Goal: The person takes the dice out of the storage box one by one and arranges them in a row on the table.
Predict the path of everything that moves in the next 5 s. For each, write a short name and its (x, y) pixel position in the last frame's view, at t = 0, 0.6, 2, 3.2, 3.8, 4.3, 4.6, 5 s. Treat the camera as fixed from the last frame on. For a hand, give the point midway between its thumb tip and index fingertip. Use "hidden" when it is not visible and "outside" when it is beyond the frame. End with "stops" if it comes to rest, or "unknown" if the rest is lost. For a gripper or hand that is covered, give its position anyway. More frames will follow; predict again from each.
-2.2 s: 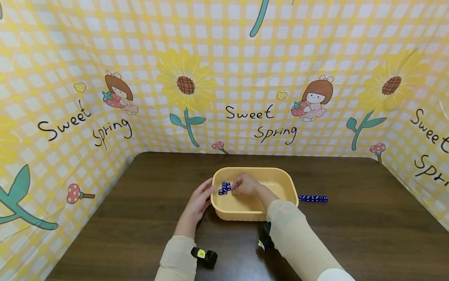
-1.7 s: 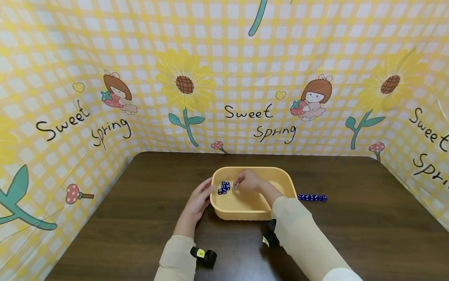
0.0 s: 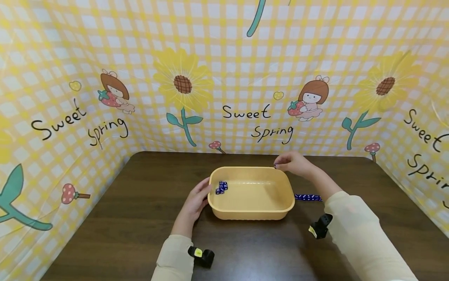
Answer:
small blue die with white pips: (276, 167) (298, 170) (328, 194) (325, 198) stops
right hand: (267, 166) (289, 168) (318, 191) (315, 197) (316, 194) (319, 184) (318, 178) (310, 170)

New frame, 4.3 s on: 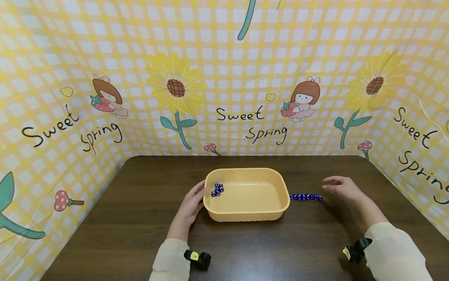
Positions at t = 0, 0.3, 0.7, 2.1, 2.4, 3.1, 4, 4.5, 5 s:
right hand: (314, 183) (312, 177) (305, 170) (254, 162) (243, 165) (227, 175) (211, 186) (206, 191) (206, 193)

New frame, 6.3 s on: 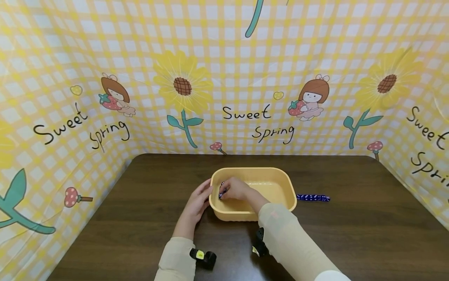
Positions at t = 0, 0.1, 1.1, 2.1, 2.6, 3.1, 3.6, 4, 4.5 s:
blue die with white pips: (222, 194) (222, 196) (244, 182) (278, 170) (302, 170) (322, 177) (333, 187) (333, 195) (333, 198)
right hand: (214, 195) (214, 195) (236, 181) (269, 170) (294, 169) (312, 176) (324, 186) (324, 194) (323, 197)

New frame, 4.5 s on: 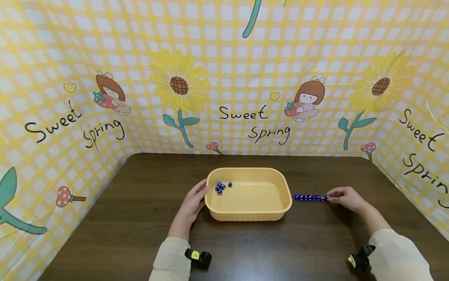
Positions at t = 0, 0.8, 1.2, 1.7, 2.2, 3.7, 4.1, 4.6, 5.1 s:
right hand: (318, 197) (317, 197) (318, 193) (315, 173) (303, 157) (239, 161) (225, 168) (215, 179) (212, 188)

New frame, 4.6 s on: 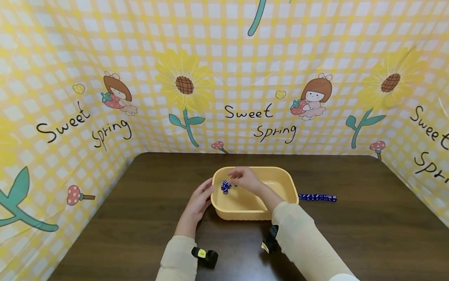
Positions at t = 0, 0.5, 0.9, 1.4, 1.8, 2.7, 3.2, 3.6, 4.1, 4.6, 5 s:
blue die with white pips: hidden hidden (228, 187) (226, 192) (226, 194) (233, 186) (254, 171) (274, 163) (300, 161) (327, 167) (336, 176)
right hand: (221, 178) (218, 187) (218, 189) (218, 192) (218, 193) (225, 184) (246, 170) (264, 163) (292, 161) (317, 166) (328, 175)

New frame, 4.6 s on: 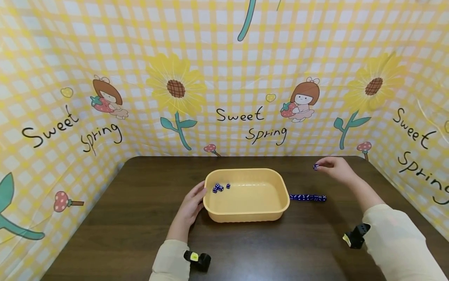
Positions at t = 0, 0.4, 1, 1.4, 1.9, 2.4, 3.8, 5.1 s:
blue die with white pips: (316, 167) (325, 176) (331, 191) (330, 195) (330, 198) (329, 198) (328, 198) hidden
right hand: (307, 166) (317, 175) (323, 190) (321, 195) (319, 197) (318, 196) (312, 167) (261, 154)

